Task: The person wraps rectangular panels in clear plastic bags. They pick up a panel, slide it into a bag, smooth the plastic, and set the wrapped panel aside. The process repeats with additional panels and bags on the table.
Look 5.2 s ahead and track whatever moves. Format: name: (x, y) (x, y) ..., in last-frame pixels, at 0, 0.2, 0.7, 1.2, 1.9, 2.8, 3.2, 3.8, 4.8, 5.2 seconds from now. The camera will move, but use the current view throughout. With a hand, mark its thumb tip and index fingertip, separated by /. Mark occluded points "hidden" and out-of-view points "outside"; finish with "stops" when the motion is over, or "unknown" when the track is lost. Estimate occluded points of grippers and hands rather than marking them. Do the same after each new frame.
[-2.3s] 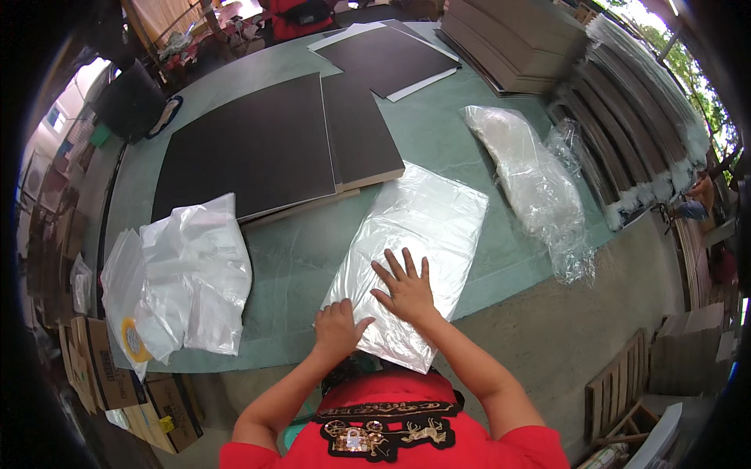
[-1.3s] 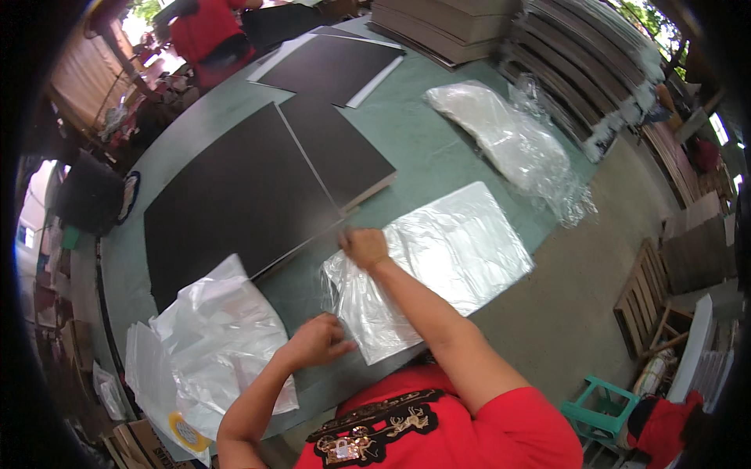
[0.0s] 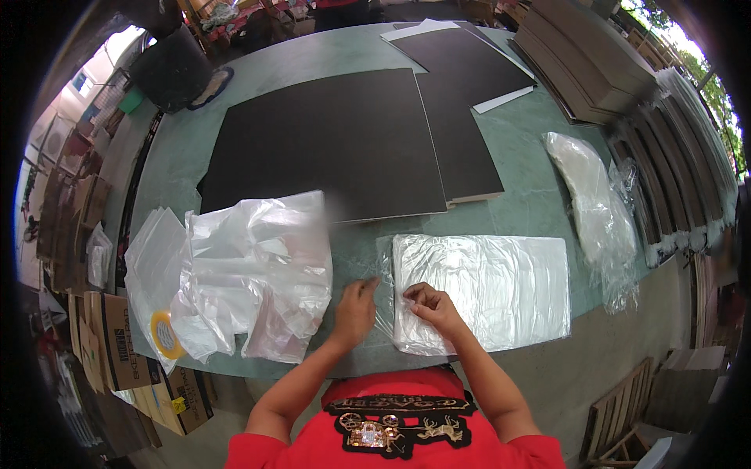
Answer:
folded stack of white translucent plastic bags: (482, 293) (477, 289) (474, 289) (475, 294) (473, 286) (512, 279) (481, 301) (445, 273) (507, 256) (507, 256)
clear plastic outer wrapper: (475, 293) (473, 289) (468, 291) (473, 300) (476, 298) (538, 292) (508, 318) (592, 409) (626, 280) (639, 230)
left hand: (370, 302)/(374, 286) (361, 296)/(365, 276) (385, 313)/(376, 277) (380, 303)/(389, 290) (384, 295)/(379, 291) (391, 264)/(392, 267) (425, 281)/(421, 270) (406, 208)/(400, 174) (587, 259)/(595, 245) (536, 181)/(534, 178)
right hand: (417, 305)/(422, 310) (453, 297)/(457, 303) (389, 296)/(385, 287) (555, 290)/(569, 284) (562, 284)/(565, 283) (612, 292)/(604, 292) (551, 323)/(546, 325) (628, 439)/(628, 429) (630, 299)/(630, 293) (656, 239)/(650, 243)

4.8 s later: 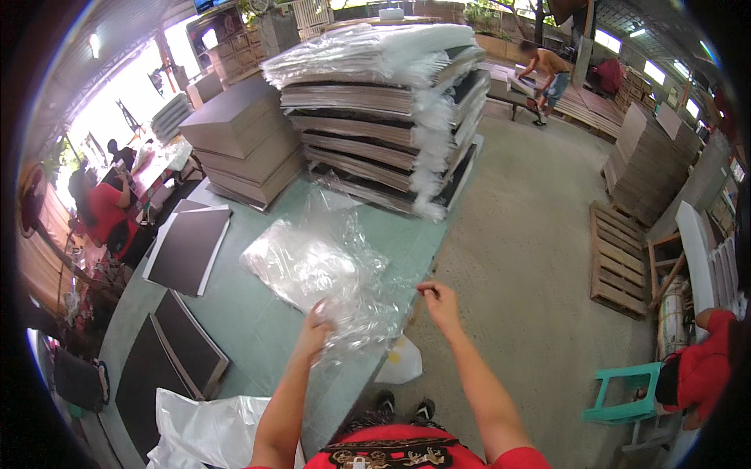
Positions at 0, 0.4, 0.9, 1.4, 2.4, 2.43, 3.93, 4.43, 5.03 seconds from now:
folded stack of white translucent plastic bags: (217, 431) (217, 431) (217, 431) hidden hidden hidden (207, 455) outside (253, 458)
clear plastic outer wrapper: (364, 314) (344, 253) (413, 311) (499, 303) (354, 218) (353, 229) (327, 235) stops
left hand: (333, 326)/(333, 303) (225, 336)/(230, 329) (406, 315)/(405, 286) (459, 311)/(471, 297) (372, 238)/(389, 226) (370, 246)/(383, 233) (253, 456)/(239, 452) (239, 467)/(224, 466) (271, 444)/(239, 429)
right hand: (425, 292)/(420, 286) (397, 210)/(399, 218) (417, 293)/(419, 296) (373, 341)/(374, 329) (454, 415)/(451, 407) (456, 415)/(452, 407) (264, 439)/(250, 422) (240, 426)/(237, 421) (333, 414)/(324, 410)

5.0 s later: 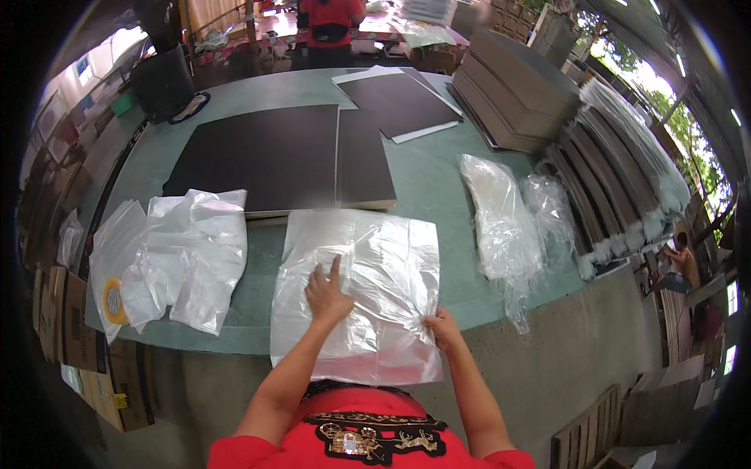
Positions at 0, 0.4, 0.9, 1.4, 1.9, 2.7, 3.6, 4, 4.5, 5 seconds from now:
folded stack of white translucent plastic bags: (358, 295) (340, 291) (264, 185) (192, 238) (171, 246) (215, 272) (219, 302) (221, 295) stops
crumpled pile of translucent plastic bags: (190, 258) (190, 258) (190, 258) (190, 258) (190, 258) (190, 309) (202, 342) (201, 331) (194, 321) (202, 333)
green plastic stool: (268, 453) (268, 453) (268, 453) (268, 453) (268, 453) (268, 453) (290, 445) (297, 407) (311, 418) (290, 402)
left hand: (345, 295)/(338, 259) (242, 270)/(245, 262) (121, 197)/(123, 190) (128, 257)/(127, 255) (120, 272)/(116, 266) (196, 277)/(202, 279) (327, 410)/(312, 403) (335, 365)/(322, 356) (271, 418)/(272, 422) (268, 415)/(272, 419)
right hand: (425, 322)/(420, 313) (449, 325)/(440, 309) (450, 181)/(448, 169) (246, 286)/(226, 291) (245, 270)/(228, 269) (233, 309)/(242, 281) (237, 307)/(240, 284) (237, 305)/(240, 284) (239, 308)/(239, 285) (252, 303)/(250, 280)

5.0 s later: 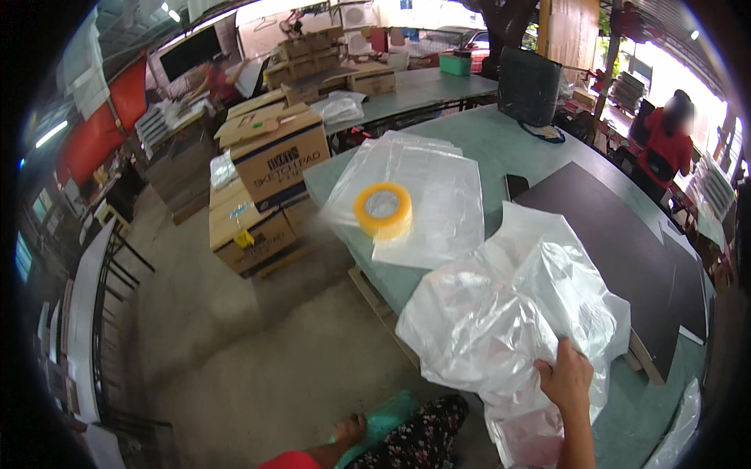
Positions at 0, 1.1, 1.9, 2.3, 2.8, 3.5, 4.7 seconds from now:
folded stack of white translucent plastic bags: (516, 322) (540, 300) (545, 319) (533, 316) (535, 336) (500, 330) (447, 274)
crumpled pile of translucent plastic bags: (475, 346) (478, 333) (482, 344) (468, 334) (474, 337) (457, 321) (459, 304)
stack of black rectangular panels: (610, 240) (610, 240) (610, 240) (602, 242) (622, 248) (600, 313) (565, 421)
left hand: (360, 416)/(354, 418) (396, 391)/(391, 389) (490, 215)/(487, 215) (519, 194)/(516, 204) (556, 188)/(551, 195) (527, 376)/(552, 365) (629, 353)/(603, 345)
right hand: (539, 365)/(560, 346) (532, 366)/(551, 355) (536, 351)/(559, 340) (506, 333)/(550, 296) (515, 325)/(553, 294) (632, 398)/(624, 388) outside

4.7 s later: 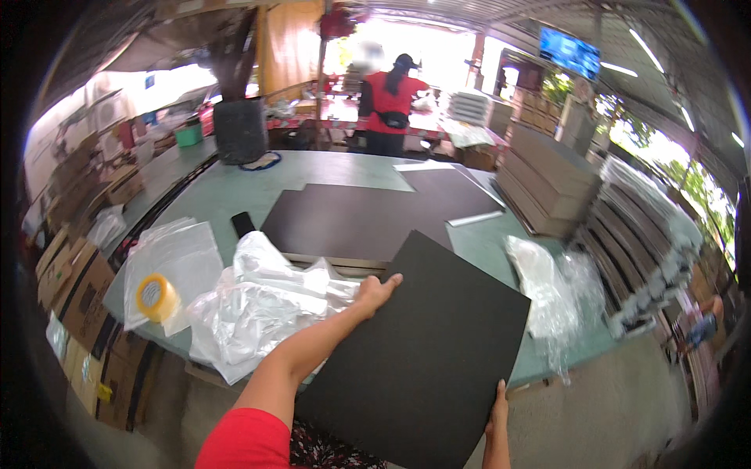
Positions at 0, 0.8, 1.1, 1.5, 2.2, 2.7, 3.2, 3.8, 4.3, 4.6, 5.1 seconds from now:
folded stack of white translucent plastic bags: (264, 305) (264, 305) (264, 305) (228, 309) (229, 266) (195, 279) (190, 283) (158, 294) stops
crumpled pile of translucent plastic bags: (241, 328) (228, 330) (223, 331) (217, 331) (215, 299) (173, 298) (174, 301) hidden hidden hidden hidden
stack of black rectangular panels: (420, 352) (340, 363) (305, 366) (347, 343) (358, 332) (321, 332) (309, 337) (287, 334) (253, 331) (194, 346) (194, 346)
single clear plastic bag: hidden hidden hidden hidden hidden hidden (211, 287) (203, 270) (248, 417) (291, 423) (295, 386)
left hand: (401, 275)/(381, 285) (233, 340)/(250, 332) (207, 341)/(229, 335) (259, 301)/(259, 281) (225, 268)/(231, 249) (244, 289)/(240, 264) (237, 303)/(242, 293) (194, 253)/(192, 242) (256, 436)/(260, 431) (300, 415)/(303, 409) (266, 382)/(268, 389)
right hand: (504, 380)/(494, 385) (449, 406)/(444, 395) (446, 348)/(448, 335) (454, 339)/(464, 326) (470, 335)/(473, 325) (432, 326)/(442, 315) (418, 323)/(429, 315) (399, 321)/(414, 312) (383, 350)/(408, 335) (329, 430)/(328, 412) (341, 376)/(335, 369)

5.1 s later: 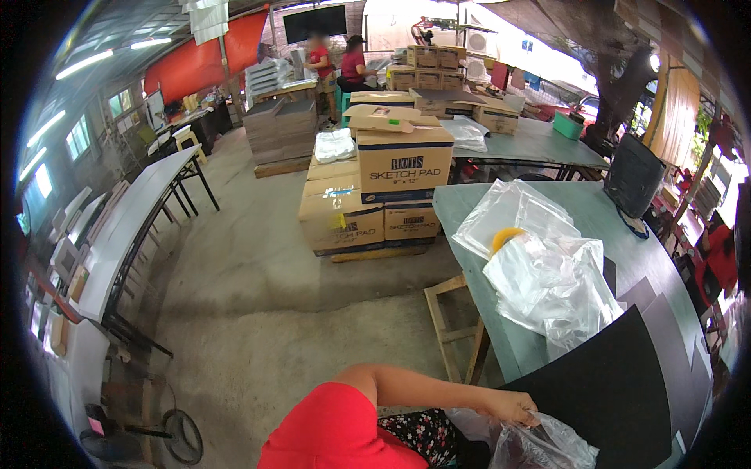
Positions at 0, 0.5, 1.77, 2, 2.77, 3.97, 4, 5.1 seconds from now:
single clear plastic bag: (540, 446) (549, 439) outside (512, 468) outside (637, 406) (632, 409) (571, 441)
left hand: (535, 425)/(523, 426) (542, 409)/(532, 406) (577, 456)/(573, 460) outside (477, 447)/(481, 442) (596, 329)/(625, 316) (578, 340)/(603, 331) (463, 416)/(463, 413)
right hand: outside/(565, 460) outside outside/(562, 458) outside outside unknown

